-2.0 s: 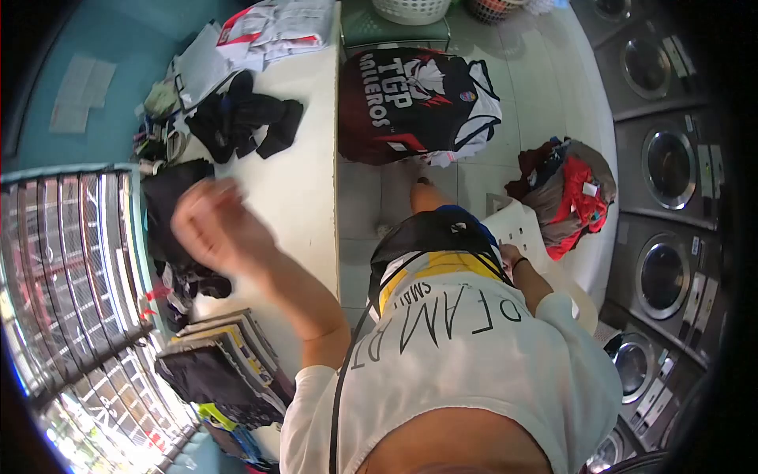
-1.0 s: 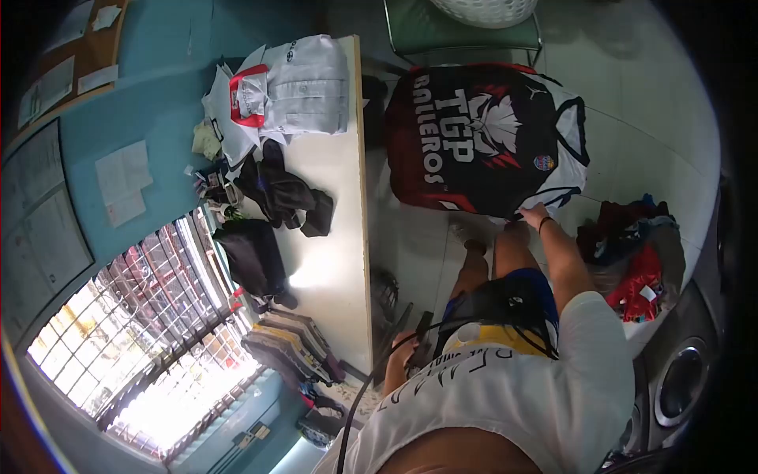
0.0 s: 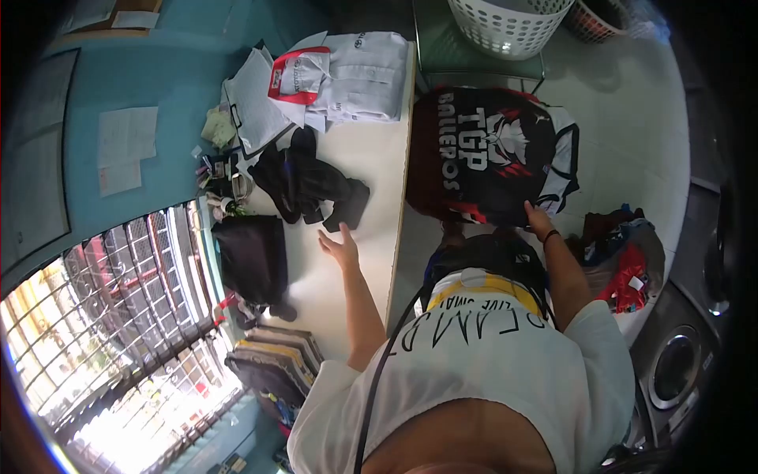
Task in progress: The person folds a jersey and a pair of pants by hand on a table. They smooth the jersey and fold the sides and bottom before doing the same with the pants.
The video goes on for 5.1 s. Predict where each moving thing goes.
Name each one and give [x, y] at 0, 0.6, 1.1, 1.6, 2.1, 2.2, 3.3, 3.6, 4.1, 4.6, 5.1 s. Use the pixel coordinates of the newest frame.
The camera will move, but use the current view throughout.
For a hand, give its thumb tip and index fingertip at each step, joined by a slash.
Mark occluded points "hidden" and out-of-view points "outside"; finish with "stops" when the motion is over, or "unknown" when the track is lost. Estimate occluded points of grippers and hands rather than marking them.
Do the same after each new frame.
black and red sports jersey: [491, 154] [174, 279] [171, 300] [401, 392] [573, 201] [561, 195] [526, 368] [478, 346] [407, 357] [384, 385] [336, 337]
bunch of black socks: [308, 184] [320, 142] [312, 153] [302, 147] stops
left hand: [345, 224]/[317, 230] [347, 151]/[326, 152] [316, 186]/[302, 184] [512, 266]/[492, 222] [393, 279]/[390, 273] [371, 306]/[364, 298] [502, 332]/[517, 321] [383, 373]/[396, 357] [358, 449]/[341, 451] [342, 456]/[331, 460] [277, 438]/[274, 437]
right hand: [528, 198]/[523, 207] [505, 193]/[506, 191] [495, 194]/[500, 182] [649, 336]/[666, 281] unknown

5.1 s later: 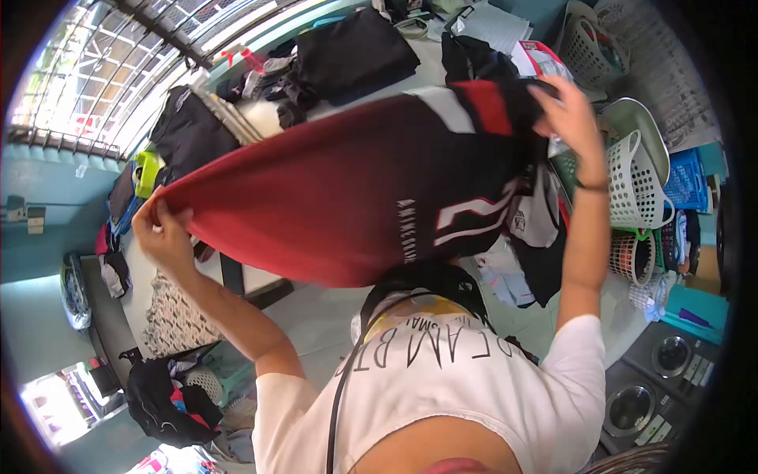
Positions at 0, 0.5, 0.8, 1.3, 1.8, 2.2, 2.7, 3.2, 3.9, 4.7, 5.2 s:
black and red sports jersey: [367, 184] [390, 130] [401, 102] [407, 82] [396, 129] [395, 143] [394, 156] [399, 141] [408, 119] [415, 150] [433, 144]
left hand: [162, 201]/[159, 195] [255, 118]/[250, 123] [230, 116]/[228, 120] [293, 101]/[278, 94] [330, 219]/[307, 217] [330, 247]/[317, 260] [306, 270]/[290, 269] [318, 275]/[319, 256] [307, 190]/[291, 187] [299, 229]/[278, 221] [456, 152]/[451, 146]
right hand: [532, 93]/[535, 89] [495, 140]/[492, 122] [515, 99]/[524, 93] [480, 55]/[481, 49] [497, 172]/[511, 169] [496, 182]/[505, 178] [491, 199]/[494, 196] [492, 179]/[491, 170] [522, 132]/[527, 127] [546, 168]/[539, 151] [545, 150]/[546, 146]

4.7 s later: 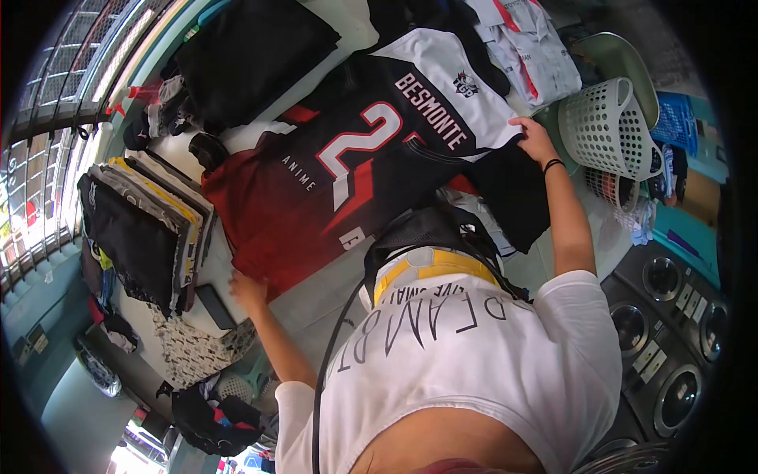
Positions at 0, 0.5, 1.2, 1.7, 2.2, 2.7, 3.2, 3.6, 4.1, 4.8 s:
black and red sports jersey: [353, 160] [374, 145] [350, 153] [317, 172] [312, 167] [324, 167] [302, 168] [295, 174] [315, 182] [295, 204]
left hand: [258, 276]/[236, 275] [405, 151]/[396, 144] [278, 220]/[270, 205] [237, 250]/[230, 245] [216, 210]/[211, 196] [213, 223]/[208, 213] [201, 186]/[192, 184] [180, 207]/[179, 205] [250, 260]/[247, 255] [195, 263]/[182, 254]
right hand: [520, 142]/[510, 121] [518, 122]/[519, 116] [482, 102]/[489, 88] [378, 128]/[378, 121] [338, 109]/[330, 81] [347, 96]/[336, 77] [338, 62]/[336, 58] [345, 58]/[346, 56] [401, 142]/[393, 136] [374, 106]/[372, 98]

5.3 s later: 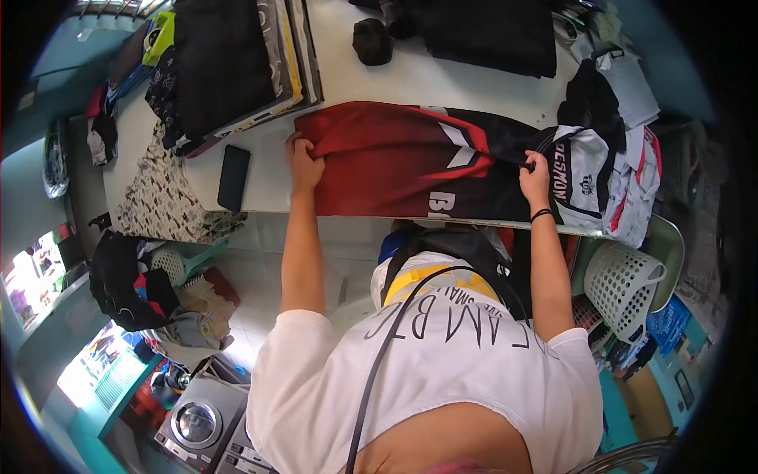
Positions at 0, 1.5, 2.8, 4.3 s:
black and red sports jersey: [444, 164] [417, 170] [429, 176] [514, 174]
left hand: [315, 152]/[308, 143] [310, 184]/[307, 168] [303, 214]/[274, 193] [654, 245]/[663, 240]
right hand: [525, 166]/[530, 162] [526, 190]/[525, 191] [508, 197]/[519, 188] [609, 161]/[616, 143]

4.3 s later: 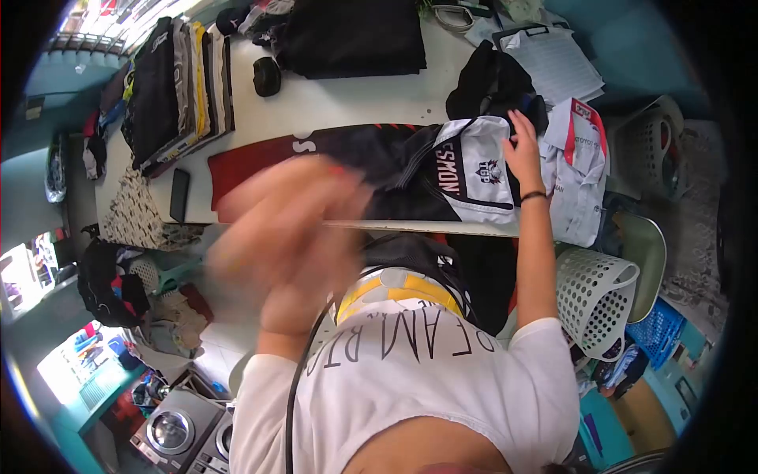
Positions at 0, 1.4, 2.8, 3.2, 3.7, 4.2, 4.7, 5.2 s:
black and red sports jersey: [379, 172] [374, 176] [351, 176] [369, 176] [376, 174] [341, 175] [329, 179] [307, 181]
left hand: [380, 175]/[372, 159] [392, 197]/[394, 187] [223, 205]/[207, 208] [364, 206]/[364, 176] [375, 190]/[360, 156] [381, 213]/[376, 178] [232, 186]/[210, 185] [208, 191]/[195, 183]
right hand: [505, 139]/[509, 116] [510, 149]/[507, 149] [485, 157]/[498, 160] [516, 142]/[520, 140] [509, 138]/[523, 142] [466, 162]/[470, 145] [386, 219]/[377, 190] [350, 224]/[350, 195]

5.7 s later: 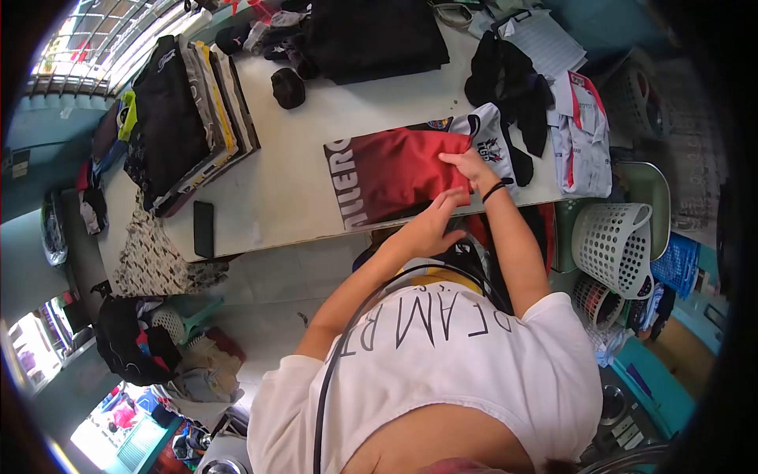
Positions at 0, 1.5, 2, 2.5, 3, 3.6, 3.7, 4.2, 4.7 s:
black and red sports jersey: [409, 172] [381, 173] [364, 182] [341, 158] [385, 163] [405, 162] [406, 163] [384, 158] [366, 157]
left hand: [457, 231]/[461, 195] [385, 198]/[384, 183] [310, 223]/[306, 202] [257, 155]/[239, 148] [428, 159]/[427, 147] [420, 140]/[413, 131] [409, 146]/[402, 135] [281, 183]/[280, 173] [267, 180]/[261, 176]
right hand: [441, 151]/[438, 147] [487, 186]/[488, 175] [424, 192]/[425, 187] [415, 96]/[419, 72] [528, 197]/[529, 182] [525, 172]/[532, 171] [527, 176]/[535, 174] [443, 146]/[443, 136] [424, 139]/[430, 125]

